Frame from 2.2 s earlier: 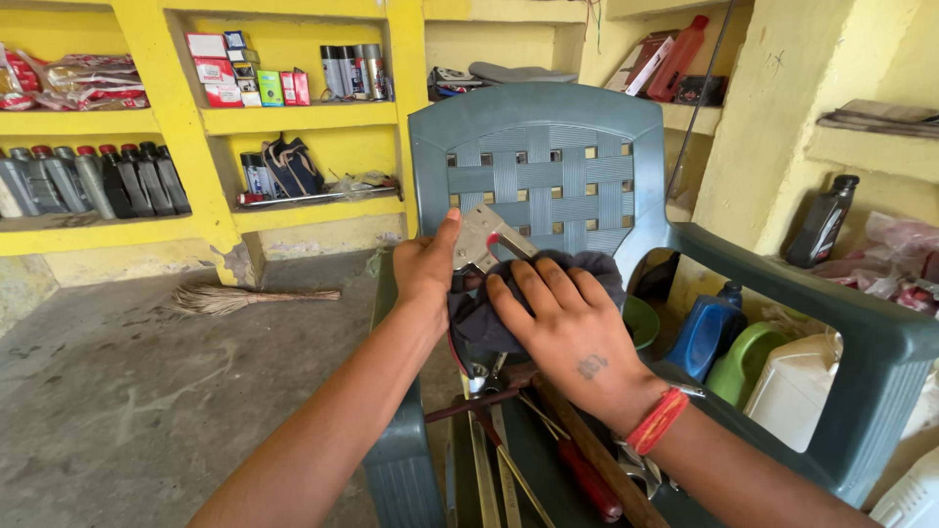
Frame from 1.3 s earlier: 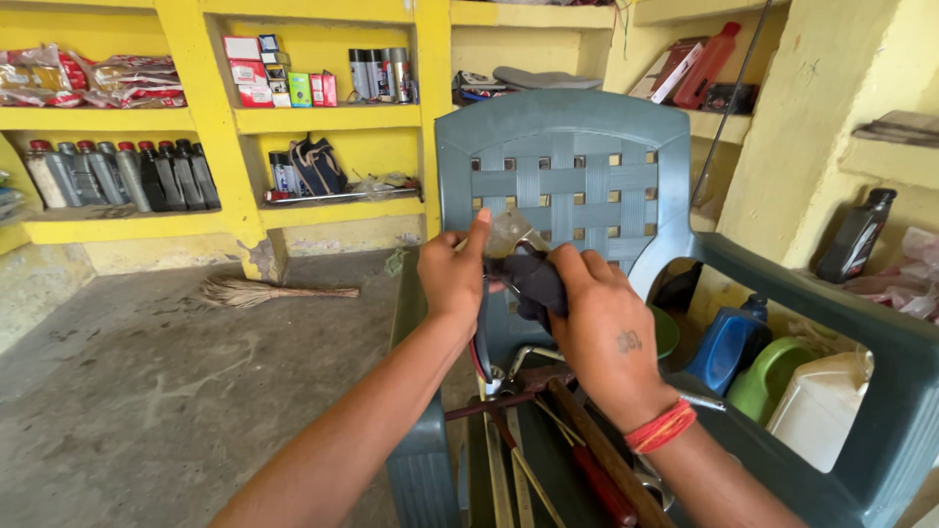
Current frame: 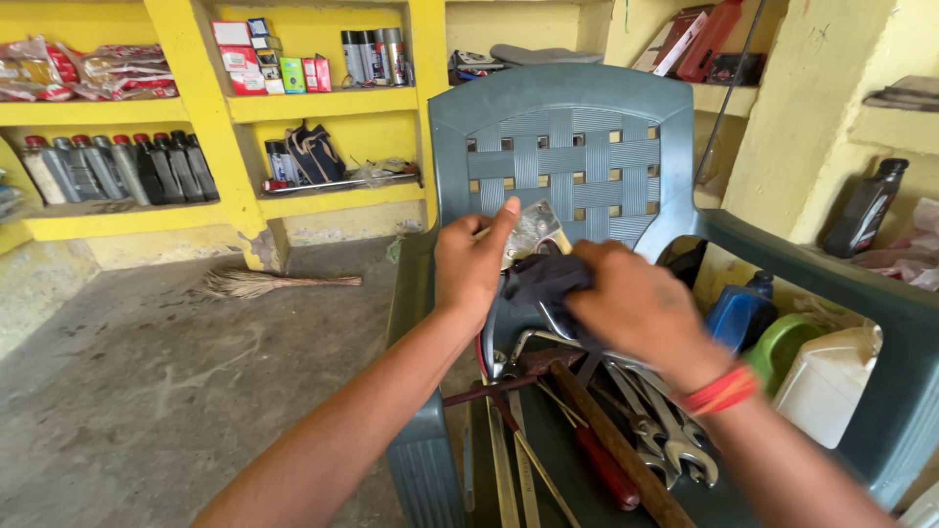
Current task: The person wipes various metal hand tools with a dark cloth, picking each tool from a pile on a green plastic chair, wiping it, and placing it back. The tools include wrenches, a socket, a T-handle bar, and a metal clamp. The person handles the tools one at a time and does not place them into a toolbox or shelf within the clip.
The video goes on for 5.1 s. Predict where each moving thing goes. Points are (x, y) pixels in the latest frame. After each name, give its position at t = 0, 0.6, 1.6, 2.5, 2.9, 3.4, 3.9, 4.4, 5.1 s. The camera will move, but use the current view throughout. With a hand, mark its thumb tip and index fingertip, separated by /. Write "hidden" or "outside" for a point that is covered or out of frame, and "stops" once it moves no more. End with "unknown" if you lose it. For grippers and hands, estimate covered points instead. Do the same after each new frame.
dark cloth: (550, 282) (581, 238) (606, 445) (656, 388) (678, 402) (640, 372) (609, 369) (636, 370) (687, 302)
metal cutter with red-black handle: (540, 257) (556, 270) (566, 461) (576, 485) (589, 485) stops
thin metal socket driver: hidden hidden hidden hidden hidden hidden hidden (572, 341) (639, 333)
left hand: (514, 205)/(506, 239) (511, 197)/(511, 235) (545, 371)/(532, 386) (549, 428)/(572, 406) (573, 429)/(567, 419) (549, 393)/(547, 384) (563, 363)/(550, 381) (575, 353)/(568, 350) (662, 351)/(660, 353)
right hand: (581, 301)/(579, 270) (572, 249)/(597, 220) (582, 436)/(579, 418) (651, 369)/(640, 356) (670, 380)/(658, 370) (640, 381)/(652, 344) (606, 366)/(618, 338) (633, 349)/(631, 337) (700, 294)/(678, 286)

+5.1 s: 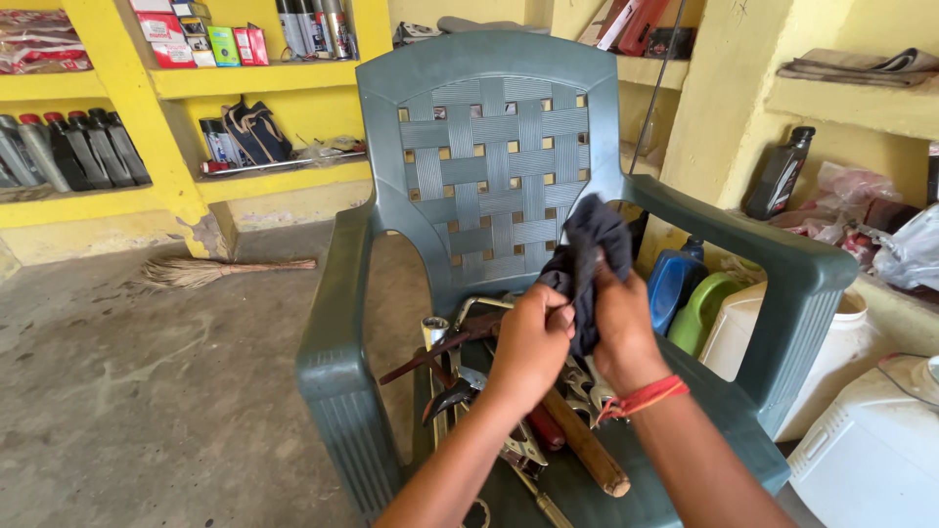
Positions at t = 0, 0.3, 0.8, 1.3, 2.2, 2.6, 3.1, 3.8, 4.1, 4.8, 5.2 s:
dark cloth: (590, 264) (626, 263) (602, 230) (575, 299) (575, 334) (581, 351) (546, 381) (609, 363) (628, 345) (622, 348) (646, 340)
thin metal socket driver: (545, 294) (577, 284) hidden hidden (545, 290) (463, 418) (477, 463) (477, 463) hidden hidden hidden
left hand: (567, 310)/(567, 312) (564, 300)/(568, 297) (578, 265)/(580, 250) (563, 188)/(558, 214) (524, 245)/(526, 242) (454, 358)/(457, 341) (465, 378)/(463, 370) (495, 380)/(476, 356) (537, 363)/(515, 369) (542, 373)/(507, 364) (523, 332)/(531, 313)
right hand: (599, 255)/(584, 250) (645, 224)/(610, 220) (599, 228)/(586, 218) (578, 274)/(579, 265) (594, 307)/(576, 313) (600, 321)/(574, 323) (555, 345)/(538, 355) (621, 325)/(601, 333) (633, 312)/(625, 310) (631, 315)/(620, 314) (655, 309)/(646, 310)

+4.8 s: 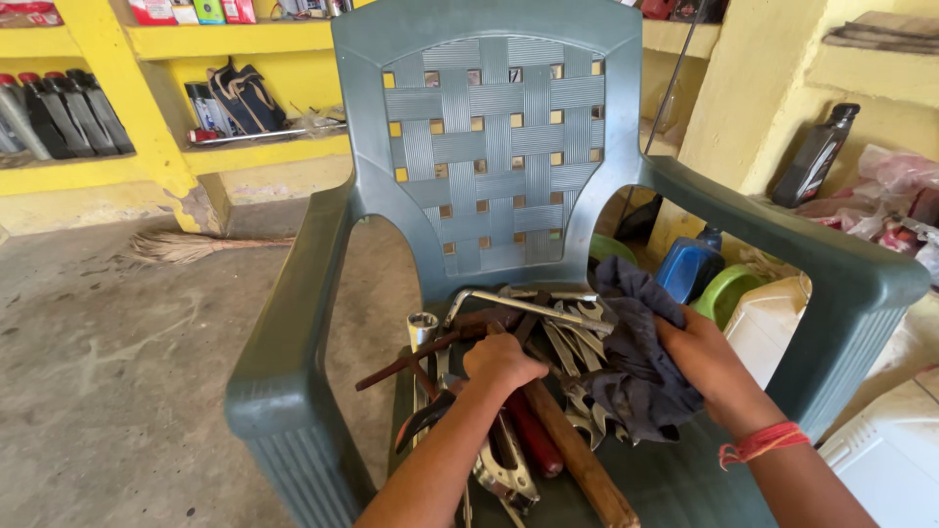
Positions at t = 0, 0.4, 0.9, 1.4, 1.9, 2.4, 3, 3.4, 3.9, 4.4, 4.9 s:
dark cloth: (640, 352) (667, 343) (681, 324) (711, 299) (614, 251) (756, 61) (623, 238) (647, 223) (681, 201) (569, 352) (564, 398)
L-shaped metal bar: (534, 309) (534, 309) (556, 285) (576, 237) (605, 287) hidden hidden hidden hidden (406, 173) hidden
left hand: (546, 372)/(508, 359) (527, 324)/(537, 303) (530, 312)/(547, 303) (525, 271)/(548, 246) (568, 291)/(570, 279) (624, 327)/(603, 338) (557, 189)/(584, 181) (664, 56)/(706, 89) outside/(721, 31) (405, 83)/(431, 95) outside/(529, 115)
right hand: (653, 315)/(639, 313) (681, 309)/(669, 308) (697, 294)/(683, 293) (740, 266)/(720, 269) (627, 273)/(618, 246) (810, 40)/outside (651, 255)/(673, 165) (643, 229)/(651, 132) (616, 229)/(634, 129) (587, 379)/(567, 259) (568, 390)/(543, 351)

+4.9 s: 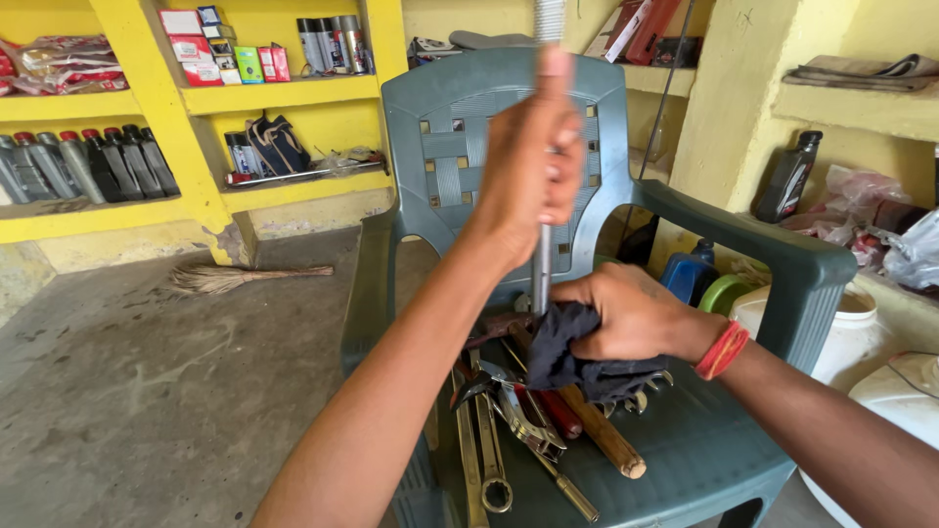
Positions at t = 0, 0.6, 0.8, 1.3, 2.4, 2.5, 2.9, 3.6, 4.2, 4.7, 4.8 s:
dark cloth: (580, 356) (605, 352) (568, 376) (539, 401) (559, 413) (561, 415) (560, 421) (637, 362) (608, 367) (642, 335) (646, 335)
L-shaped metal bar: (547, 154) (482, 275) (496, 329) (497, 392) (549, 399) stops
left hand: (553, 56)/(553, 153) (475, 203)/(485, 227) (494, 264)/(501, 283) (477, 301)/(493, 312) (519, 316)/(519, 336) (526, 319)/(527, 339) (545, 317)/(533, 339) (545, 330)/(534, 342) (531, 370)/(526, 377) (541, 346)/(534, 354) (544, 345)/(536, 351)
right hand: (583, 350)/(562, 324) (609, 333)/(592, 324) (564, 355)/(554, 340) (522, 381)/(527, 381) (534, 397)/(524, 384) (533, 400)/(521, 387) (524, 401)/(516, 386) (613, 341)/(604, 333) (593, 345)/(594, 335) (639, 314)/(644, 306) (642, 315)/(647, 309)

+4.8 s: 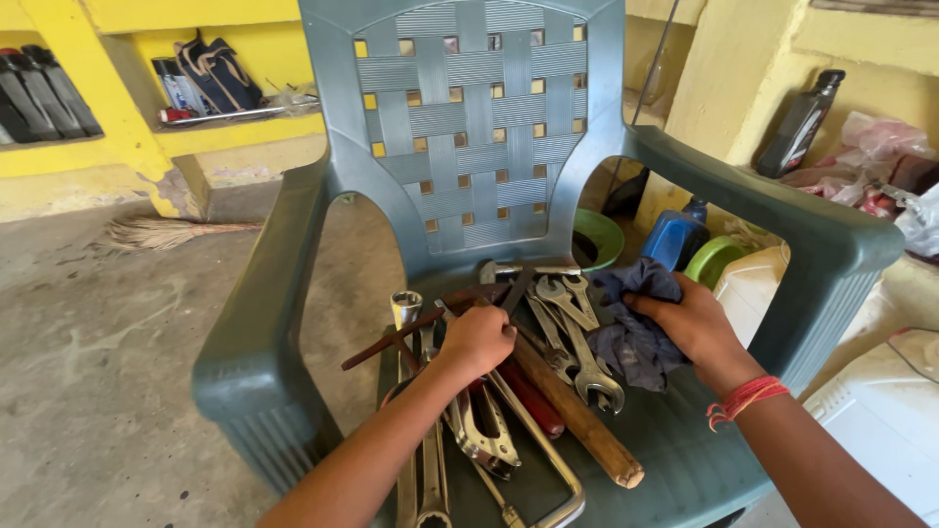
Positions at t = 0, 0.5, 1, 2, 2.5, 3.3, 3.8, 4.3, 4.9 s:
dark cloth: (634, 323) (669, 313) (682, 314) (581, 307) (619, 233) (545, 312) (528, 311) (540, 214) (400, 259)
large open-end wrench: (598, 335) (598, 335) (593, 321) (614, 361) (628, 339) (580, 347) (507, 264) (465, 242) (492, 225)
left hand: (513, 330)/(504, 336) (563, 325)/(572, 308) (601, 341)/(619, 324) (557, 257)/(569, 259) (627, 330)/(600, 239) (506, 106)/(523, 180) (399, 52)/(450, 92) (452, 235)/(431, 269) (404, 189)/(413, 217)
right hand: (630, 299)/(636, 289) (665, 292)/(686, 277) (685, 294)/(700, 277) (568, 279)/(584, 229) (628, 218)/(626, 202) (546, 275)/(546, 260) (522, 281)/(547, 245) (567, 215)/(572, 166) (442, 275)/(398, 171)

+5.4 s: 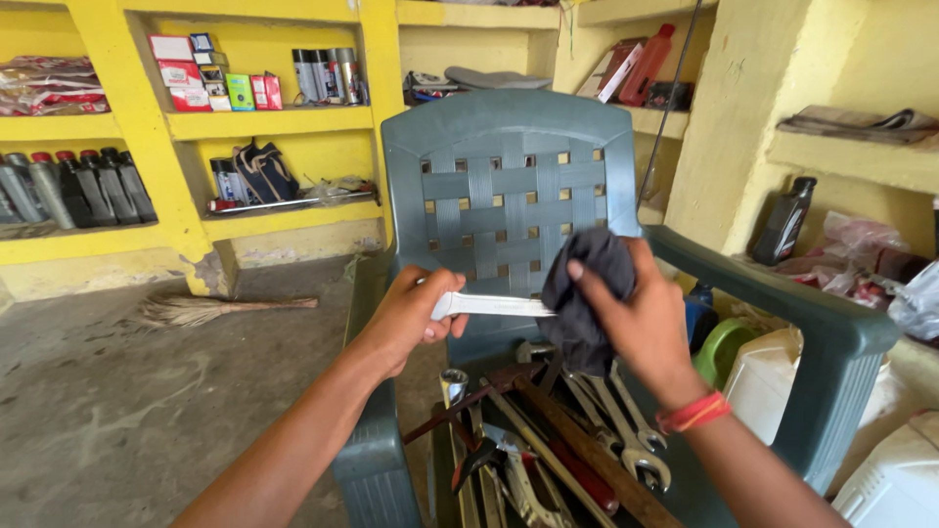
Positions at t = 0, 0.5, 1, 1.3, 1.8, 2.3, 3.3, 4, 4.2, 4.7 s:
dark cloth: (587, 298) (618, 276) (707, 230) (652, 250) (624, 287) (611, 328) (624, 325) (540, 317) (539, 322) (556, 368)
large open-end wrench: (506, 305) (557, 354) (587, 288) (555, 267) (531, 299) (524, 307) (532, 282) (563, 338) (561, 336) (515, 300)
left hand: (457, 278)/(453, 322) (513, 377)/(537, 394) (553, 311)/(512, 347) (530, 295)/(495, 325) (520, 326)/(456, 329) (522, 331)/(471, 324) (514, 310)/(485, 330) (513, 240)/(511, 270) (540, 249)/(528, 271) (482, 215)/(495, 260)
right hand: (576, 275)/(606, 255) (624, 249)/(651, 237) (746, 186)/(706, 193) (686, 224)/(684, 199) (657, 257)/(641, 246) (606, 301)/(604, 283) (657, 313)/(644, 294) (549, 298)/(557, 284) (541, 305)/(552, 294) (538, 361)/(568, 329)

